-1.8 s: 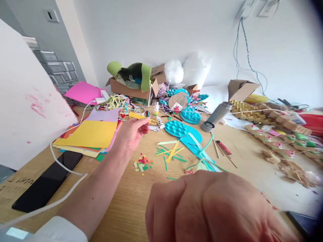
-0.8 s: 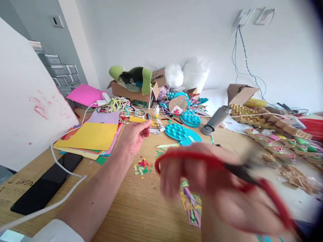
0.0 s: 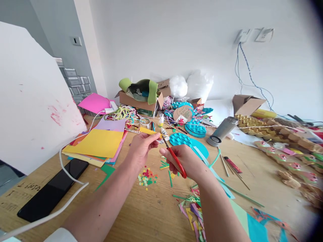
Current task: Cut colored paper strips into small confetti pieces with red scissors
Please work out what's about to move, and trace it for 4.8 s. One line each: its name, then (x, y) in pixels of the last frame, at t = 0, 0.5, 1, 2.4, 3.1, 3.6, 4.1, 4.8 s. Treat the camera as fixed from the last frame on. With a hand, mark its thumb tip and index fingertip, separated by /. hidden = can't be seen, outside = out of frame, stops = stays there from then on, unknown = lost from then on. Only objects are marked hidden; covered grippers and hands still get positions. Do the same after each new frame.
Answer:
left hand: (163, 134)/(159, 137) (163, 136)/(160, 139) (161, 135)/(160, 138) (164, 138)/(162, 144) stops

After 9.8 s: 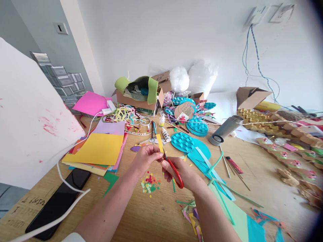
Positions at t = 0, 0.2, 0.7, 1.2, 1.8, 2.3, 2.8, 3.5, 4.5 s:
wide yellow paper strip: (160, 143) (160, 143) (162, 143) (162, 144) (165, 146) (168, 148) (169, 148) (174, 146) (174, 150)
left hand: (164, 154)/(161, 157) (165, 154)/(161, 158) (164, 154)/(161, 156) (163, 155)/(162, 157) (163, 157)/(162, 159) (163, 157)/(162, 159) (163, 158)/(162, 159) (157, 149)/(156, 151) (162, 152)/(161, 153)
right hand: (160, 161)/(164, 172) (159, 161)/(164, 172) (159, 163)/(165, 173) (158, 164)/(167, 175) (159, 168)/(168, 176) (159, 169)/(169, 177) (159, 169)/(169, 177) (159, 162)/(168, 173) (158, 162)/(166, 173)

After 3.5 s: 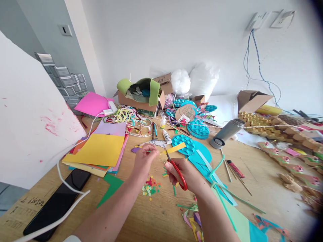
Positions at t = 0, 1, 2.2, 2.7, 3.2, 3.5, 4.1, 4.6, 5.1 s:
wide yellow paper strip: (176, 149) (175, 152) (177, 157) (176, 158) (168, 154) (162, 152) hidden hidden hidden
left hand: (158, 151)/(157, 153) (164, 154)/(162, 155) (164, 155)/(162, 158) (164, 154)/(163, 157) (162, 151)/(161, 153) (158, 148)/(157, 150) (163, 154)/(163, 157) (166, 157)/(165, 159) (167, 157)/(165, 158)
right hand: (160, 164)/(169, 176) (159, 165)/(167, 175) (159, 164)/(167, 174) (159, 164)/(166, 174) (158, 164)/(166, 175) (167, 170)/(171, 183) (162, 171)/(172, 181) (163, 169)/(171, 180) (163, 167)/(171, 180)

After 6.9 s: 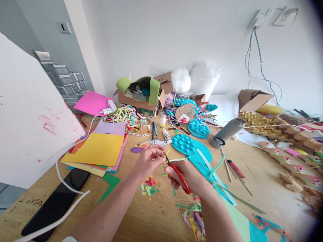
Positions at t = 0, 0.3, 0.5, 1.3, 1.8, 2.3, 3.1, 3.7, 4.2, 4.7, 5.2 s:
red-handled scissors: (176, 170) (176, 170) (176, 170) (175, 171) (175, 172) (175, 171) (187, 161) (193, 157) (202, 157) (199, 163) (193, 174)
wide yellow paper strip: hidden hidden hidden hidden hidden hidden hidden (168, 162) (175, 163) (175, 170) (175, 186)
left hand: (166, 158)/(165, 160) (165, 157)/(165, 159) (165, 157)/(165, 158) (165, 157)/(164, 160) (164, 157)/(162, 160) (165, 157)/(163, 160) (165, 157)/(163, 159) (158, 170)/(158, 171) (141, 178)/(142, 184) (139, 175)/(142, 180) (144, 177)/(147, 180)
right hand: (162, 170)/(171, 179) (162, 169)/(171, 179) (162, 169)/(171, 180) (161, 169)/(171, 180) (160, 169)/(171, 181) (160, 168)/(171, 181) (169, 160)/(176, 165) (175, 155)/(180, 156) (184, 154)/(188, 156) (179, 161)/(185, 163) (177, 177)/(182, 177)

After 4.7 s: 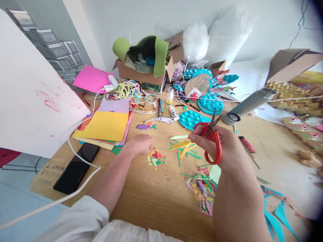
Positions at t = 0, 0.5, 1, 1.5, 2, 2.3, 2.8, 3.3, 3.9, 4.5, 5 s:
red-handled scissors: (211, 136) (203, 148) (192, 172) (188, 170) (192, 169) (193, 170) (194, 169) (191, 152) (187, 133) (191, 130) (187, 133)
wide yellow paper strip: (182, 144) (181, 159) (177, 194) (171, 190) stops
small yellow confetti piece: hidden hidden hidden hidden hidden hidden (159, 146) (172, 148) (171, 130) (175, 125) (172, 129)
left hand: (145, 150)/(148, 153) (150, 151)/(153, 153) (149, 153)/(152, 157) (155, 152)/(155, 154) (156, 151)/(156, 154) (158, 151)/(157, 154) (160, 148)/(159, 150) (173, 149)/(172, 148) (173, 132)/(171, 133) (175, 125)/(174, 127) (172, 130)/(172, 132)
right hand: (188, 136)/(194, 137) (184, 151)/(189, 151) (179, 179)/(184, 178) (179, 164)/(185, 170) (179, 161)/(186, 167) (181, 163)/(187, 169) (181, 164)/(186, 167) (173, 149)/(178, 149) (170, 130)/(176, 131) (173, 125)/(179, 126) (174, 132)/(176, 131)

